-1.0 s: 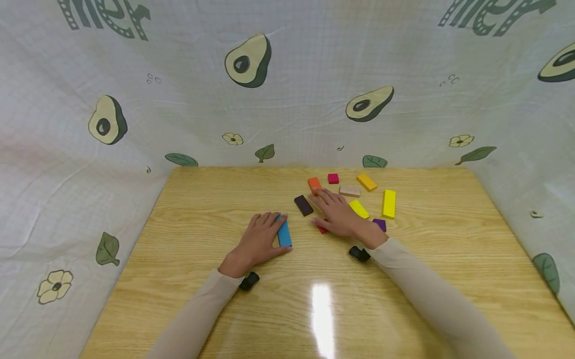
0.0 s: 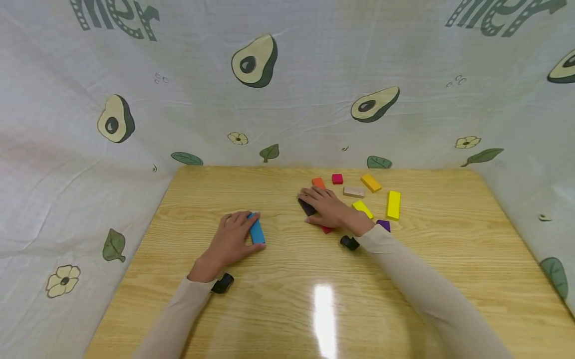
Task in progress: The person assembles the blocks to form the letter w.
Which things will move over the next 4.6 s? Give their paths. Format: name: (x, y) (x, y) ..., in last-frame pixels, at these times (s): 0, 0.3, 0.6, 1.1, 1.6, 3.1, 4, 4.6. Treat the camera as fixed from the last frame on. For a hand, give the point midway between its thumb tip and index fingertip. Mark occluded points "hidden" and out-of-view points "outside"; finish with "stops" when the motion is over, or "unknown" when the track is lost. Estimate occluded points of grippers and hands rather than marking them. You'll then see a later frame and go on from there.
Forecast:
dark brown block: (307, 206) (307, 206) (307, 207) (306, 207) (283, 207) (245, 205) stops
left hand: (261, 232) (255, 232) (252, 233) stops
right hand: (303, 209) (304, 208) (304, 209) (303, 208) (280, 208) (240, 203) (243, 201) (296, 215)

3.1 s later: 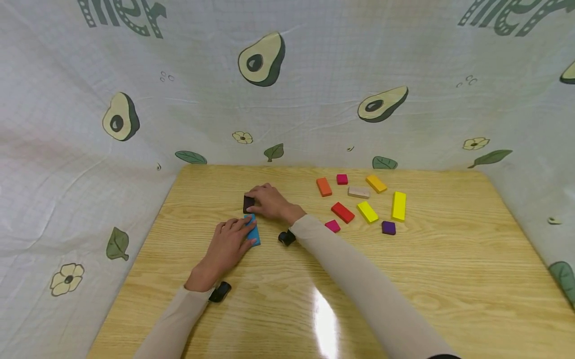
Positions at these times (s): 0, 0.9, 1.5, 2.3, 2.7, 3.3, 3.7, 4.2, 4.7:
small magenta square block: (332, 226) (332, 226) (333, 227) (334, 228) (334, 229) (311, 234) (289, 240) (277, 241) (273, 241)
right hand: (245, 203) (248, 201) (301, 216) (333, 233) (334, 233) (310, 239) (286, 244) (274, 245) (270, 244)

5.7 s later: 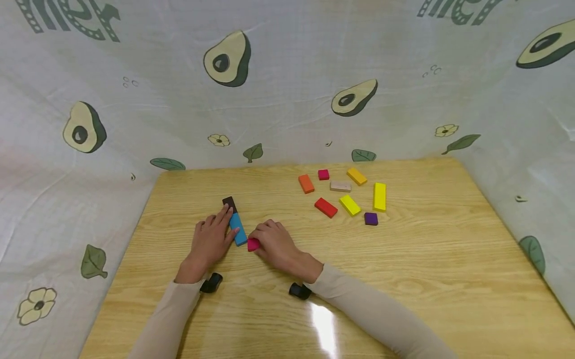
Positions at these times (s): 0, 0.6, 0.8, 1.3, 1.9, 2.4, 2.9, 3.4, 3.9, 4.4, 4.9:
red rectangular block: (326, 207) (326, 207) (326, 207) (325, 208) (324, 210) (323, 211) (307, 217) (281, 222) (268, 225) stops
right hand: (249, 247) (286, 229) (303, 221) (328, 215) (329, 216) (328, 210) (308, 219) (280, 225) (267, 228) stops

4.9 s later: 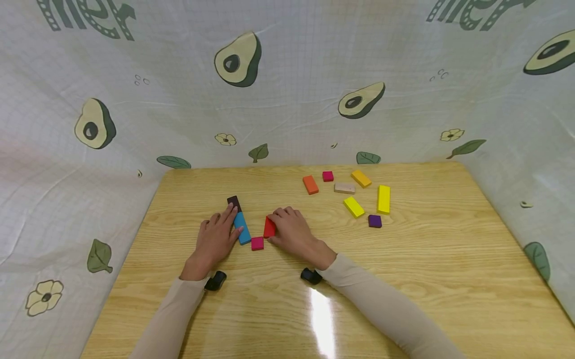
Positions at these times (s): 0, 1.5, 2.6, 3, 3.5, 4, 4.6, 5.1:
orange rectangular block: (311, 184) (311, 184) (309, 185) (309, 185) (309, 185) (307, 188) (285, 198) (274, 204)
right hand: (268, 229) (314, 188) (309, 186) (309, 185) (309, 185) (307, 190) (285, 200) (273, 204)

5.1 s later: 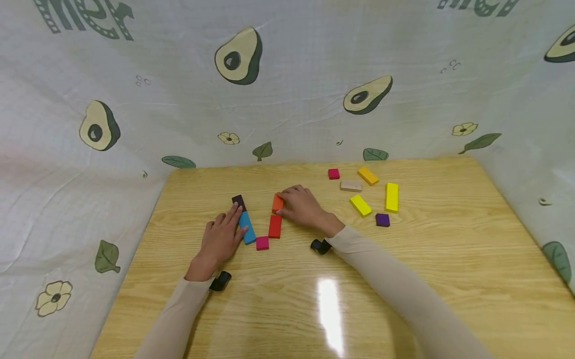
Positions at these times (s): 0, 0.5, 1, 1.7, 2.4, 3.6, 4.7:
small magenta square block: (333, 174) (333, 174) (333, 174) (333, 174) (333, 174) (323, 181) (292, 193)
left hand: (243, 220) (243, 220) (243, 220) (246, 217) (277, 217) stops
right hand: (277, 204) (277, 204) (278, 205) (315, 196) (342, 182) (323, 183) (291, 195)

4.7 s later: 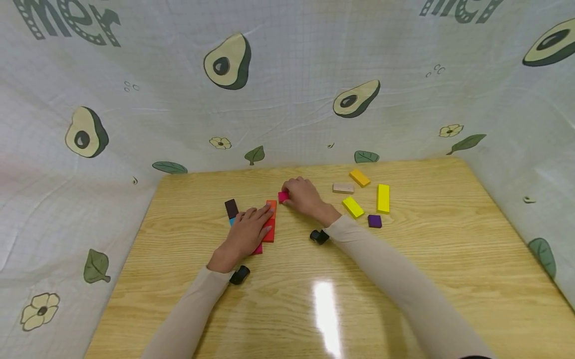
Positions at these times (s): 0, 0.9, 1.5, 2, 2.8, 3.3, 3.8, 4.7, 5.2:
yellow rectangular block: (353, 207) (353, 207) (353, 207) (353, 207) (352, 208) (336, 209) (311, 209) (297, 209) (295, 210)
right hand: (283, 198) (294, 196) (332, 199) (346, 205) (355, 209) (340, 211) (314, 212) (298, 212) (297, 212)

